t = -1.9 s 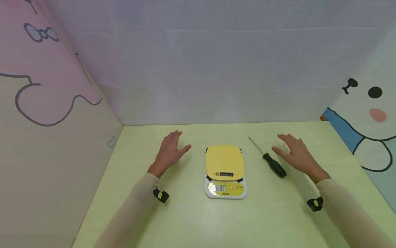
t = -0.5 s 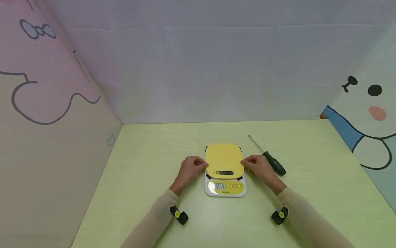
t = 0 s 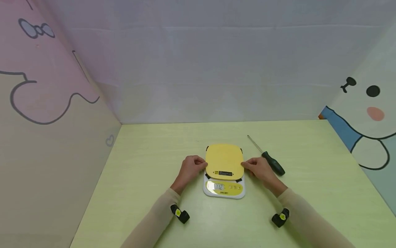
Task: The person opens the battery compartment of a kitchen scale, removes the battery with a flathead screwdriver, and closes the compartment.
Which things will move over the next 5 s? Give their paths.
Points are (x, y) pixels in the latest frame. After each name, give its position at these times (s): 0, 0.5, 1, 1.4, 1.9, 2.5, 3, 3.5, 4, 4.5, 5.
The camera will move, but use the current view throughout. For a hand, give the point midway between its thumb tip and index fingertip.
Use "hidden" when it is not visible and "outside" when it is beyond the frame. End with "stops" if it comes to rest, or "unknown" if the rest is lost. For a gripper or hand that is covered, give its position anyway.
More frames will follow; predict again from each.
left hand: (206, 164) (207, 161) (208, 157) (206, 163) (205, 167) (205, 166) (206, 162) (208, 159) (210, 156) (208, 166) (208, 170)
right hand: (241, 165) (243, 169) (243, 173) (248, 160) (245, 155) (245, 157) (249, 164) (251, 171) (249, 179) (247, 166) (246, 165)

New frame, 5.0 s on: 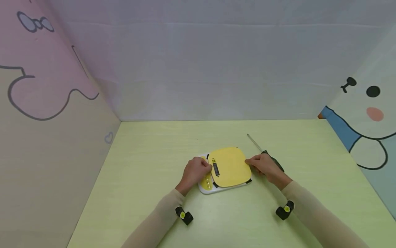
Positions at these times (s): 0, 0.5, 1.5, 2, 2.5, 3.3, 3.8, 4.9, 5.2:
yellow and white kitchen scale: (224, 169) (220, 167) (220, 166) (220, 166) (220, 167) (221, 166) (221, 166) (220, 152) (220, 149)
left hand: (208, 169) (207, 163) (193, 170) (190, 172) (191, 172) (193, 171) (194, 172) (192, 156) (191, 152)
right hand: (246, 164) (245, 169) (245, 172) (246, 170) (246, 172) (246, 174) (248, 173) (248, 158) (247, 155)

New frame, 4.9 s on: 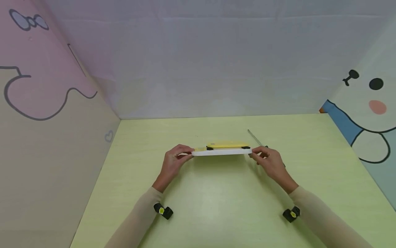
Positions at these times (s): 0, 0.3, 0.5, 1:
left hand: (193, 153) (192, 149) (192, 147) (193, 144)

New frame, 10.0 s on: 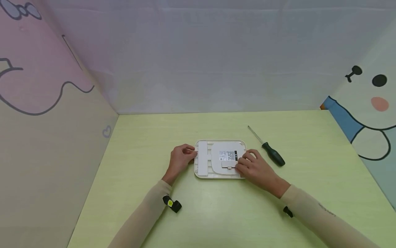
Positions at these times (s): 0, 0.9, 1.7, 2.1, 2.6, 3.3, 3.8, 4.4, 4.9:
white battery cover: (229, 164) (238, 157) (281, 144) (291, 150) (289, 153) (287, 153) (287, 153) hidden hidden
right hand: (235, 168) (246, 161) (290, 149) (300, 156) (296, 160) (295, 160) (294, 155) (266, 149) (265, 148)

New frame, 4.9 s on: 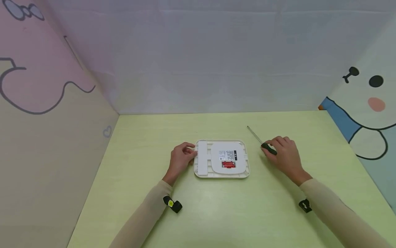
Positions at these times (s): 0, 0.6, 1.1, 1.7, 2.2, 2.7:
right hand: (264, 147) (272, 154) (274, 151) (277, 148) (276, 151) (274, 150)

